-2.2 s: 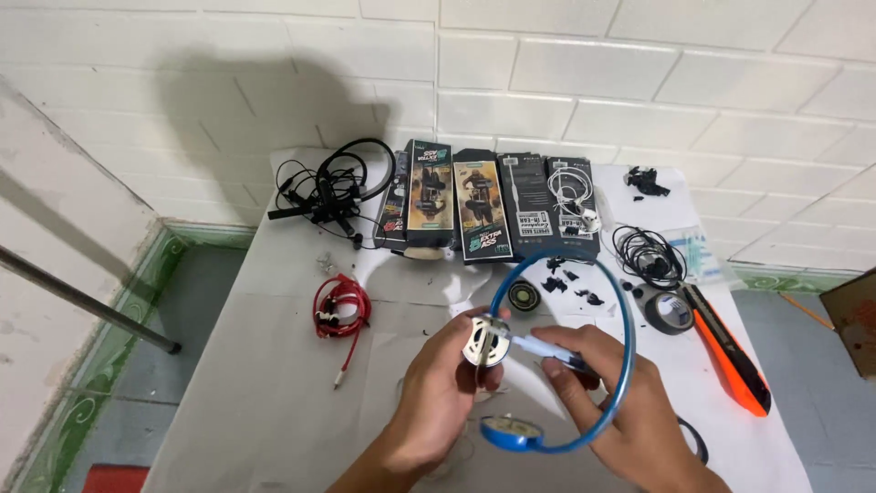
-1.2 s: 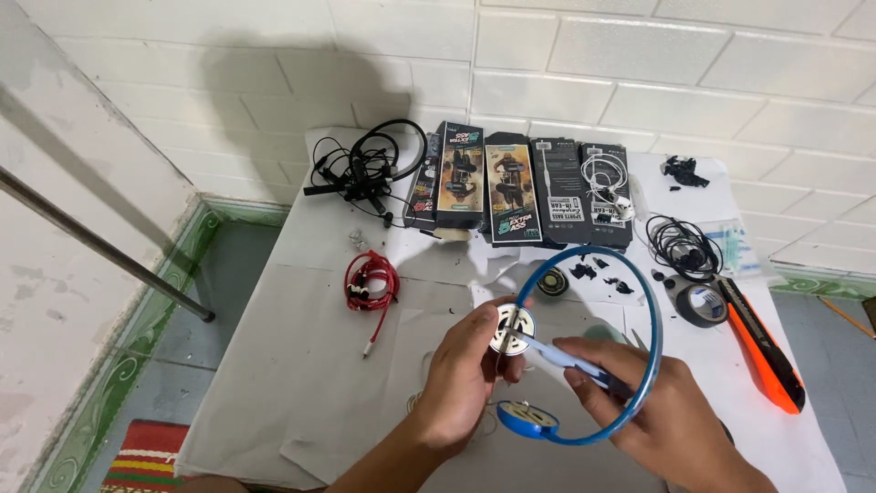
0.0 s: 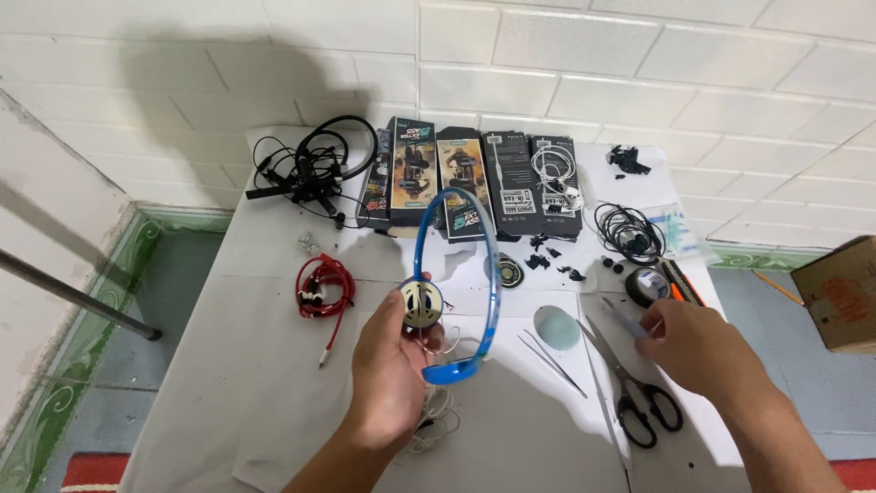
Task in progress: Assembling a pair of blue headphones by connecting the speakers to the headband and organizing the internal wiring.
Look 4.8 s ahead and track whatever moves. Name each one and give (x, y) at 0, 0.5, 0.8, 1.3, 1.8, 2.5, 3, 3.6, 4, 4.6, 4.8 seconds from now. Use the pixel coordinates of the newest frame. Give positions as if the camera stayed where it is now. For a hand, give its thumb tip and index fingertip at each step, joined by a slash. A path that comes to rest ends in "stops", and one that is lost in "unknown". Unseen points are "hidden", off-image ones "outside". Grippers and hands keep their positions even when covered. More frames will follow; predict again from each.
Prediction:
blue headphones: (469, 197) (488, 210) (491, 212) (496, 214) (495, 212) (636, 315) (651, 347) (647, 347) (651, 368) (639, 353) (648, 355)
round speaker with pale blue ear pad: (508, 271) (508, 271) (513, 286) (529, 291) (552, 300) (489, 351) (482, 358) (483, 361) (487, 353) (492, 337) (501, 343)
left hand: (395, 296)/(428, 282) (406, 301)/(443, 284) (408, 301)/(444, 284) (410, 303)/(445, 294) (412, 303)/(447, 295) (455, 319)/(486, 295) (465, 327)/(499, 306) (462, 325)/(494, 303) (463, 331)/(495, 302) (459, 328)/(485, 297) (469, 332)/(491, 303)
right hand: (644, 346)/(649, 334) (509, 339)/(504, 289) (514, 340)/(511, 274) (535, 329)/(534, 291) (564, 319)/(567, 318) (515, 376)/(508, 365) (513, 378)/(509, 361) (522, 385)/(512, 361) (518, 376)/(515, 345) (519, 365)/(516, 329) (511, 371)/(518, 332)

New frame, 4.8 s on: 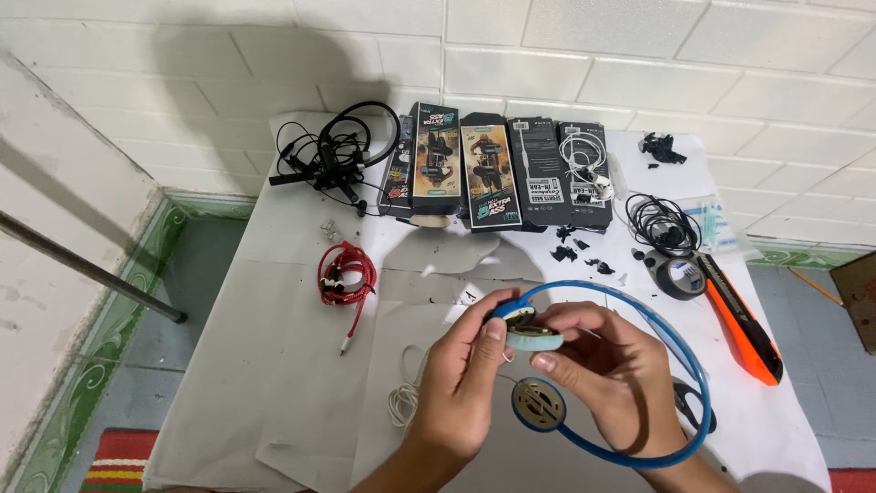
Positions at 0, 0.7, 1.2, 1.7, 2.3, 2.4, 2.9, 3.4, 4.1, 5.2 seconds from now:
blue headphones: (691, 356) (694, 384) (704, 367) (731, 326) (754, 331) (738, 343) (656, 363) (457, 435) (489, 418) (511, 193)
round speaker with pale blue ear pad: (534, 338) (528, 346) (524, 339) (539, 339) (546, 342) (541, 341) (524, 327) (537, 336) (534, 342) (509, 354)
left hand: (497, 325)/(519, 295) (540, 374)/(537, 309) (534, 359)/(530, 315) (505, 339)/(537, 311) (550, 382)/(547, 314) (544, 369)/(535, 310) (516, 337)/(526, 308) (523, 349)/(535, 311) (521, 355)/(517, 326) (499, 317)/(524, 376)
right hand: (537, 366)/(545, 326) (543, 365)/(551, 332) (546, 365)/(553, 331) (532, 372)/(551, 314) (543, 379)/(562, 324) (538, 375)/(552, 329) (540, 350)/(530, 310) (540, 362)/(548, 314) (540, 364)/(539, 332) (536, 341)/(521, 370)

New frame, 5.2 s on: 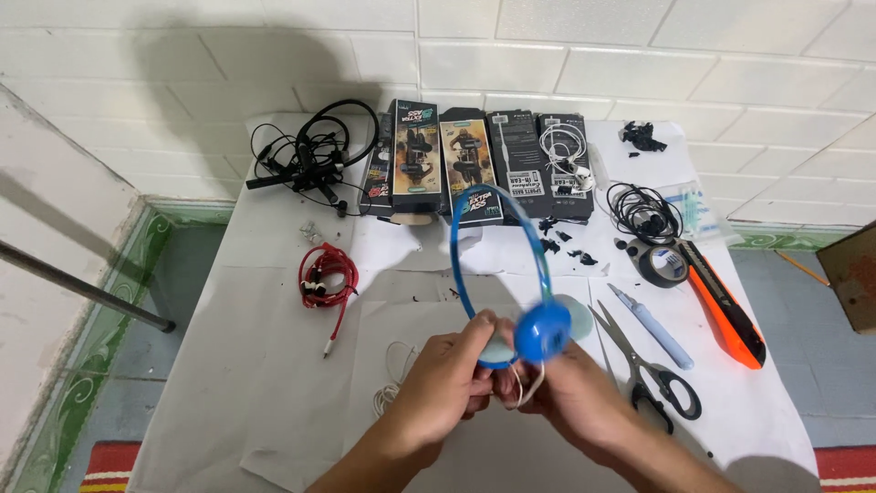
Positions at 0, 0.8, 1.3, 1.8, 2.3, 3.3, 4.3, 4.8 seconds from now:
blue headphones: (493, 190) (500, 208) (500, 193) (558, 173) (559, 171) (567, 128) (486, 162) (518, 186)
round speaker with pale blue ear pad: (495, 351) (504, 360) (499, 345) (530, 336) (531, 341) (508, 299) (431, 328) (434, 333)
left hand: (485, 314)/(510, 372) (509, 337)/(488, 382) (485, 304)/(506, 382) (518, 367)/(523, 317) (521, 370)/(521, 331) (498, 331)/(504, 277) (445, 294)/(432, 304) (477, 309)/(461, 347)
right hand: (522, 337)/(510, 367) (518, 344)/(534, 373) (510, 387)/(503, 337) (541, 369)/(536, 321) (542, 374)/(538, 331) (521, 370)/(533, 294) (564, 308)/(534, 280) (553, 340)/(513, 299)

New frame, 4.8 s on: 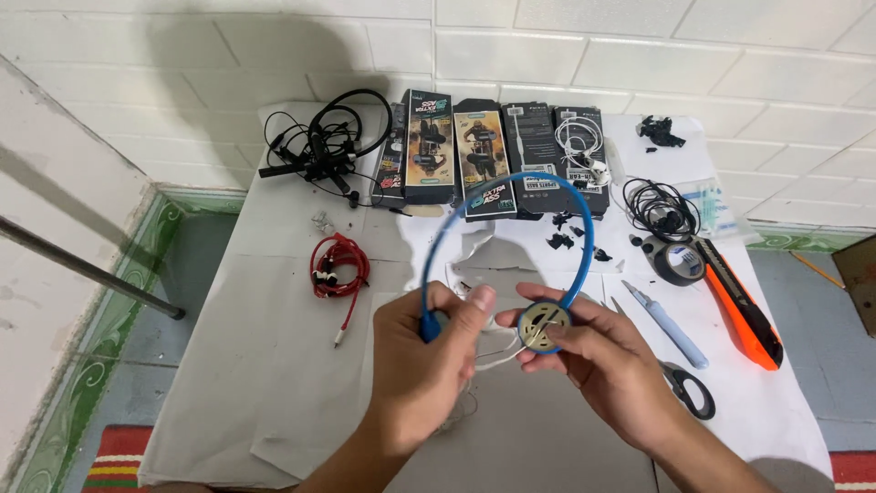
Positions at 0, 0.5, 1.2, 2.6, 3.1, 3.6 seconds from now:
blue headphones: (527, 175) (713, 289) (584, 363) (612, 304) (642, 353) (573, 289)
round speaker with pale blue ear pad: (439, 325) (568, 393) (545, 417) (528, 422) (529, 432) (524, 398)
left hand: (484, 301)/(467, 340) (467, 360)/(507, 296) (509, 342)/(521, 325) (503, 349)/(499, 344) (503, 353)/(497, 351) (491, 330)/(490, 320)
right hand: (560, 334)/(519, 292) (565, 315)/(539, 277) (529, 345)/(520, 307) (530, 355)/(511, 316) (531, 364)/(514, 334) (528, 367)/(493, 316)

